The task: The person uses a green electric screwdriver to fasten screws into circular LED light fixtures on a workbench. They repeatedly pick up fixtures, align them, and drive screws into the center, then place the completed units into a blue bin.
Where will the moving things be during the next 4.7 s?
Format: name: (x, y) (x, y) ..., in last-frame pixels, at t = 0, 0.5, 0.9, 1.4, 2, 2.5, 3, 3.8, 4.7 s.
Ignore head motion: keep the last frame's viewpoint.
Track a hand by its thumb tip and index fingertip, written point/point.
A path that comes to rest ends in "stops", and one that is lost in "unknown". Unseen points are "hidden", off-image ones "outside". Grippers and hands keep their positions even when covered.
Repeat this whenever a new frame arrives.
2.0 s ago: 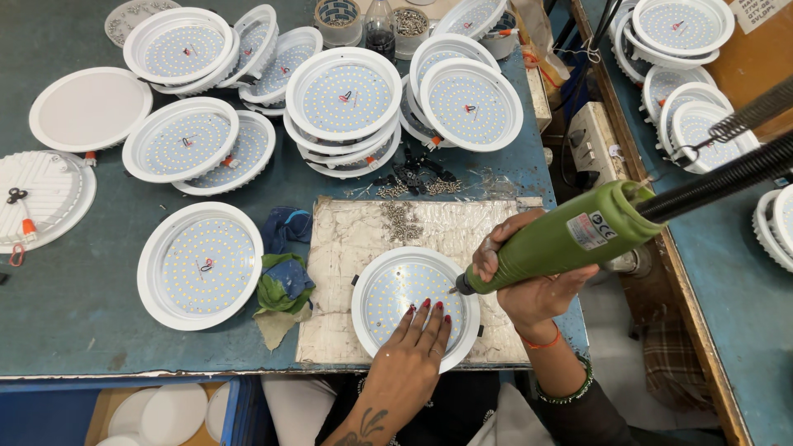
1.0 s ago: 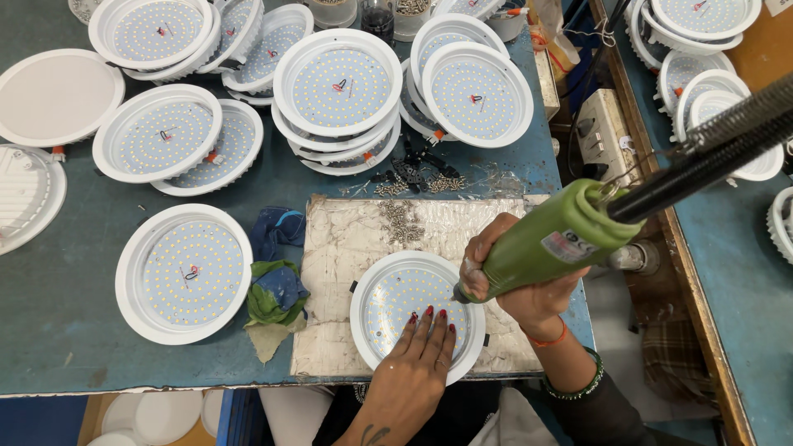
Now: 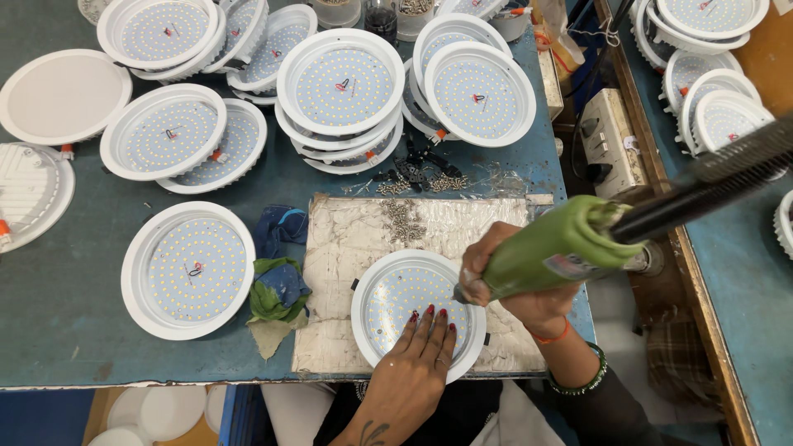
green electric screwdriver: (550, 249) (545, 237) (654, 248) (649, 303) (642, 313) (622, 342) (607, 352) (586, 358) (645, 263)
left hand: (438, 367)/(445, 324) (438, 368)/(444, 325) (436, 373)/(445, 324) (439, 366)/(442, 322) (420, 379)/(437, 322) (410, 373)/(424, 341) (412, 375)/(423, 352) (412, 381)/(424, 351) (466, 396)/(442, 317)
right hand: (596, 279)/(486, 271) (591, 264)/(484, 264) (726, 257)/(602, 242) (729, 332)/(628, 286) (730, 341)/(626, 297) (682, 372)/(559, 333) (651, 380)/(537, 338) (604, 381)/(501, 349) (692, 307)/(576, 257)

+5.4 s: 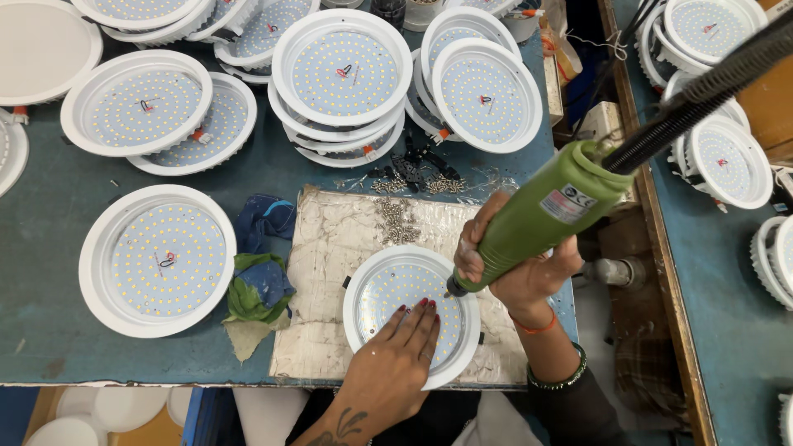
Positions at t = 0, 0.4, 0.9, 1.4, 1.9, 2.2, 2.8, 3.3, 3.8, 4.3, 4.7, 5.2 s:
green electric screwdriver: (541, 216) (541, 205) (546, 235) (554, 254) (603, 269) (525, 203) (690, 313) (699, 292) (717, 215) (717, 215) (717, 215) (736, 264)
left hand: (418, 376)/(431, 318) (423, 389)/(429, 321) (447, 386)/(429, 322) (450, 386)/(429, 321) (452, 383)/(428, 320) (447, 385)/(426, 320) (434, 387)/(433, 327) (449, 410)/(437, 332) (423, 389)/(434, 323) (422, 389)/(436, 326) (397, 267)/(408, 256) (407, 217)/(410, 218)
right hand: (588, 244)/(485, 240) (579, 208)/(485, 236) (581, 273)/(495, 252) (583, 280)/(499, 250) (637, 278)/(531, 260) (571, 221)/(481, 227) outside/(658, 306) (710, 356)/(688, 287) (437, 395)/(449, 331) (438, 398)/(451, 332) outside/(790, 302) outside/(749, 259)

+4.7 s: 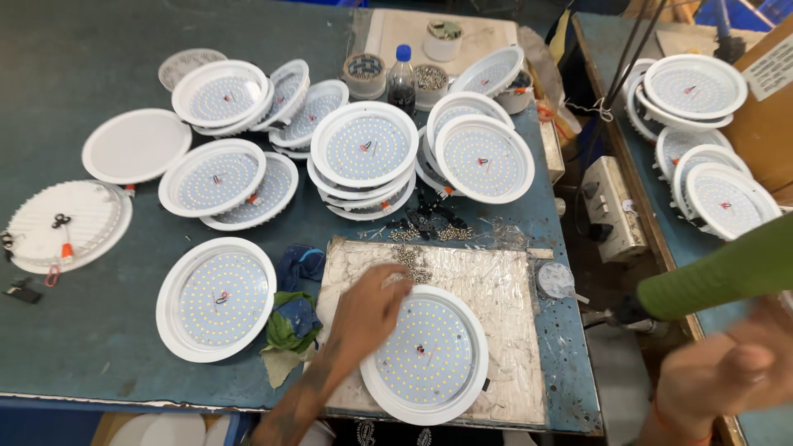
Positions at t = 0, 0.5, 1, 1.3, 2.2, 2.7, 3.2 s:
green electric screwdriver: (719, 275) (715, 285) hidden hidden (671, 288) (655, 284) (586, 284)
small metal screw: hidden hidden hidden hidden (477, 350) (473, 349) (467, 336)
left hand: (403, 299)/(413, 289) (416, 261)/(419, 262) (417, 263)/(415, 262) (421, 268)/(417, 263) (471, 355)/(467, 323) (470, 360)/(467, 315) (386, 338)/(363, 317)
right hand: (751, 381)/(741, 307) outside/(700, 271) (590, 208)/(507, 189) (603, 215)/(514, 200) (752, 357)/(586, 309) (713, 343)/(566, 300) (624, 330)/(525, 286)

